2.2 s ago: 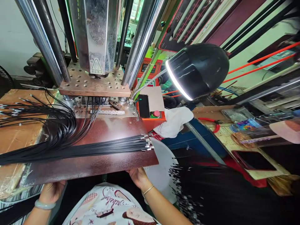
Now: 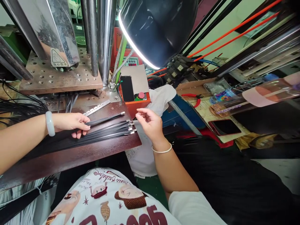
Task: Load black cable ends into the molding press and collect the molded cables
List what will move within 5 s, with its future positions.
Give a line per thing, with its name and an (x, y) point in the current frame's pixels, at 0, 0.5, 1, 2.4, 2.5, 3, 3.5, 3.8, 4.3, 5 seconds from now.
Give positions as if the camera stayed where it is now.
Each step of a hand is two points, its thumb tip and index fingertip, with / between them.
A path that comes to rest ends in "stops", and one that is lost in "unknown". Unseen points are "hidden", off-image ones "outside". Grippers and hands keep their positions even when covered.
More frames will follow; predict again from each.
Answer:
bunch of black cables: (96, 122) (93, 128) (81, 131) (86, 128) (84, 143) (86, 155) (89, 156) (88, 156) (87, 157) (79, 157)
left hand: (94, 132)/(85, 132) (88, 136)/(83, 136) (85, 117)/(95, 116) (83, 119)/(89, 119) (82, 125)/(86, 127) (81, 131)/(90, 133) (88, 133)/(90, 136) (84, 132)/(91, 134) (87, 134)/(91, 137) (81, 133)/(83, 134)
right hand: (136, 115)/(136, 112) (108, 125)/(106, 117) (93, 114)/(84, 111) (98, 125)/(95, 128) (96, 129)/(94, 133) (99, 131)/(94, 136) (103, 127)/(99, 132) (102, 129)/(98, 134) (102, 133)/(97, 138) (121, 129)/(122, 134)

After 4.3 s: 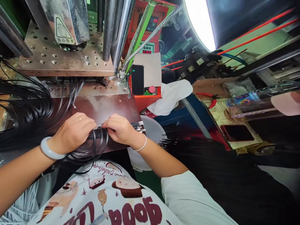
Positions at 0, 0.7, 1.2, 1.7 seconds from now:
bunch of black cables: (89, 149) (81, 149) (86, 151) (80, 148)
left hand: (92, 127)/(96, 130) (86, 125)/(88, 126) (85, 131)/(92, 134) (80, 114)/(86, 113)
right hand: (107, 127)/(102, 131) (128, 124)/(128, 129) (136, 118)/(132, 122) (114, 123)/(110, 128)

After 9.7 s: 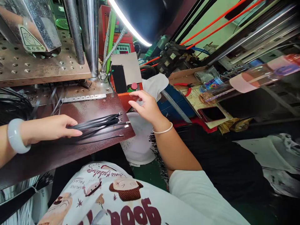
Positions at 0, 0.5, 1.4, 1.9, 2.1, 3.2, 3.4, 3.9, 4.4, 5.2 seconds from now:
slotted metal jig bar: (84, 98) (84, 98) (84, 98) (74, 105) (71, 130) (80, 128) stops
bunch of black cables: (87, 127) (91, 128) (81, 129) (24, 109) (37, 118) (61, 124) (56, 125) (78, 144) (81, 144) (80, 148)
left hand: (85, 134)/(71, 138) (85, 138)/(77, 132) (79, 117)/(85, 109) (61, 86)/(66, 86) (70, 99)/(72, 101) (74, 101)/(76, 101) (71, 104)/(74, 104) (72, 124)/(82, 125) (75, 128)/(83, 129) (68, 126)/(77, 126)
right hand: (130, 102)/(128, 96) (117, 110)/(110, 107) (105, 115)/(102, 117) (87, 106)/(83, 103) (85, 121)/(82, 118) (83, 121)/(74, 120) (96, 107)/(88, 105) (91, 123)/(86, 127) (93, 126)/(86, 131) (98, 119)/(93, 123)

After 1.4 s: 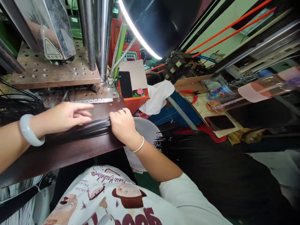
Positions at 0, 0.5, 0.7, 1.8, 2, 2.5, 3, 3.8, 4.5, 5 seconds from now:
slotted metal jig bar: (93, 101) (82, 107) (80, 130) (89, 128) stops
bunch of black cables: (89, 130) (41, 108) (51, 117) (71, 124) (66, 125) (86, 144) (88, 145) (87, 148) (88, 149) (89, 150)
left hand: (88, 118)/(93, 111) (75, 89)/(78, 89) (81, 101)/(82, 103) (85, 103)/(86, 103) (81, 106)/(83, 105) (81, 124)/(90, 126) (84, 129)/(91, 130) (77, 127)/(85, 127) (80, 132)/(89, 132) (76, 130)/(83, 129)
right hand: (111, 117)/(108, 119) (94, 108)/(90, 105) (92, 122)/(89, 119) (91, 122)/(82, 121) (103, 110)/(96, 107) (98, 124)/(93, 128) (100, 128)/(92, 132) (105, 121)/(100, 124) (111, 125)/(103, 125) (113, 124)/(109, 126)

